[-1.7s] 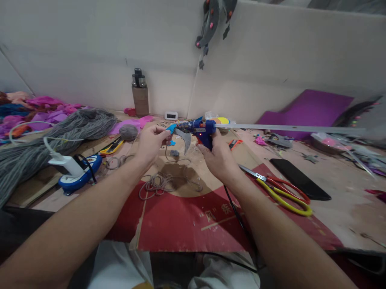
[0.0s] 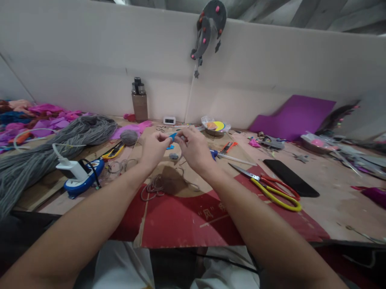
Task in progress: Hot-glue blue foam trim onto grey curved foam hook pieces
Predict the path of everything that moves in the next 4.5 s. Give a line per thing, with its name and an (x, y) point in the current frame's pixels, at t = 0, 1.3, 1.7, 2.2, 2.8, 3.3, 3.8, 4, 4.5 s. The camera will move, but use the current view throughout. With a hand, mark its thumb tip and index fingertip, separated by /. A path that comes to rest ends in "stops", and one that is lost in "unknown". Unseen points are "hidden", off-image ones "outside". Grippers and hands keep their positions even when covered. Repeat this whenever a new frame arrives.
grey curved foam hook piece with blue tip: (177, 135) (190, 146) (187, 147) (187, 147) (183, 146) (181, 143) (180, 143) (180, 142) (178, 140)
loose grey yarn strand: (154, 187) (162, 183) stops
left hand: (171, 139)/(170, 140) (180, 139)/(175, 139) (180, 140)/(181, 138) (179, 140)/(181, 138) (179, 139)/(179, 139) (177, 137)/(179, 137) (178, 138)/(176, 138) stops
right hand: (177, 137)/(176, 140) (190, 135)/(192, 136) (188, 135)/(190, 137) (187, 136)/(186, 137) (187, 137)/(185, 139) (186, 137)/(185, 138) (185, 135)/(184, 138) (184, 136)/(183, 138) (183, 138)/(181, 139)

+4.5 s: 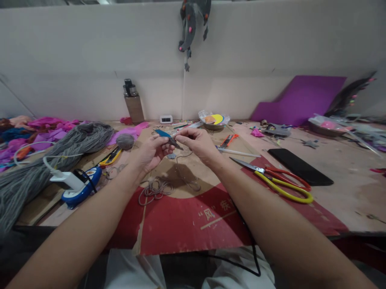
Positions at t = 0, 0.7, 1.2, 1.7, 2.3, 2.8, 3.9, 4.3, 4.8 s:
blue hot glue gun: (218, 149) (218, 149) (218, 149) (218, 149) (206, 148) (203, 132) (191, 133) stops
grey curved foam hook piece with blue tip: (171, 140) (171, 139) (159, 133) (155, 130) (163, 138) (163, 141) (160, 135) stops
left hand: (170, 140)/(168, 139) (172, 138)/(168, 137) (156, 132)/(154, 132) (156, 129)/(152, 130) (158, 135)/(157, 134) (158, 137)/(158, 137) (162, 134)/(162, 135) stops
right hand: (175, 138)/(174, 139) (175, 137)/(175, 139) (174, 141)/(170, 141) (200, 139)/(203, 149) (208, 154)/(209, 155) (199, 143)/(200, 141) (191, 148)/(189, 135) stops

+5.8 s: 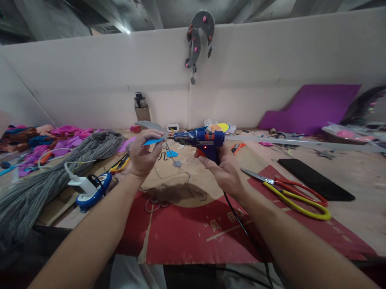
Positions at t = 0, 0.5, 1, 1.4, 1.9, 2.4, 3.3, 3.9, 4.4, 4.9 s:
blue hot glue gun: (205, 139) (203, 140) (204, 140) (205, 140) (206, 139) (204, 141) (206, 138) (224, 159) stops
grey curved foam hook piece with blue tip: (153, 132) (154, 132) (154, 133) (155, 132) (168, 141) (170, 143) (168, 140) (169, 141) (171, 143) (179, 149)
loose grey yarn strand: (160, 198) (160, 198) (160, 198) (160, 198) (160, 198) (160, 198) (160, 198) (160, 198) (159, 196) (168, 193)
left hand: (164, 142)/(160, 139) (164, 143)/(160, 139) (164, 144)/(161, 140) (165, 143)/(160, 139) (170, 140)/(165, 141) (171, 140)/(167, 142) (170, 139)/(165, 139) (172, 142)/(169, 143) (173, 145)/(172, 145) (180, 147)/(175, 147)
right hand: (201, 156)/(201, 143) (200, 156)/(200, 141) (201, 156)/(200, 143) (201, 156)/(200, 141) (203, 154)/(202, 143) (201, 155)/(201, 141) (202, 154)/(204, 145) (216, 150)/(221, 153) (181, 150)/(183, 149) (184, 149)/(182, 149)

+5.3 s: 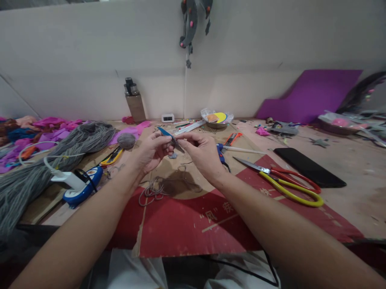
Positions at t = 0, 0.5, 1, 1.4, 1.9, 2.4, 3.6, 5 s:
grey curved foam hook piece with blue tip: (173, 140) (172, 139) (174, 140) (177, 137) (177, 138) (176, 141) (178, 147) (180, 147)
right hand: (178, 140)/(175, 140) (178, 142)/(173, 141) (179, 142)/(171, 140) (181, 139)/(173, 138) (180, 142)/(171, 140) (179, 143)/(173, 142) (186, 134)/(188, 133) (185, 133)/(189, 143)

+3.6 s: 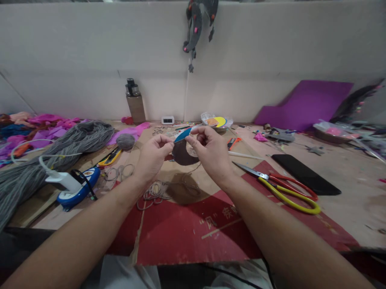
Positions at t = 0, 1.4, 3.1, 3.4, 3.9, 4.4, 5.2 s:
blue hot glue gun: hidden hidden (211, 151) (207, 130) (196, 136) (192, 139) (193, 139)
grey curved foam hook piece with blue tip: (180, 150) (182, 150) (158, 130) (160, 132) (165, 137) stops
left hand: (177, 143)/(172, 144) (179, 141)/(178, 142) (154, 125)/(150, 127) (157, 128)/(153, 128) (163, 130)/(159, 131) (164, 132)/(160, 132) (165, 132)/(162, 132)
right hand: (188, 137)/(190, 136) (187, 137)/(191, 146) (211, 159)/(213, 159) (206, 147)/(207, 139) (189, 150)/(188, 145) (187, 152)/(186, 146) (186, 152)/(186, 146)

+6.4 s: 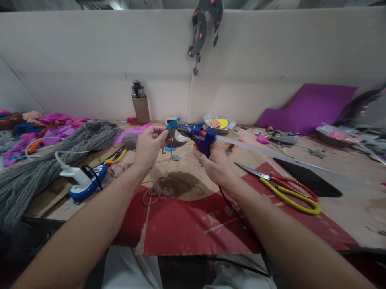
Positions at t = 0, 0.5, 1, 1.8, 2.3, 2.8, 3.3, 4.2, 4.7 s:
blue hot glue gun: (202, 136) (203, 135) (211, 142) (222, 154) (222, 154) (222, 154) hidden hidden hidden
grey curved foam hook piece with blue tip: (171, 136) (170, 136) (170, 135) (176, 133) (178, 141) (182, 142) (183, 144) stops
left hand: (170, 130)/(166, 131) (169, 130)/(166, 131) (168, 130)/(164, 131) (170, 135)/(169, 133) (177, 137)/(173, 138) (179, 138)/(175, 139) (179, 139)/(179, 139) (181, 139)/(180, 139) (183, 138)/(180, 142)

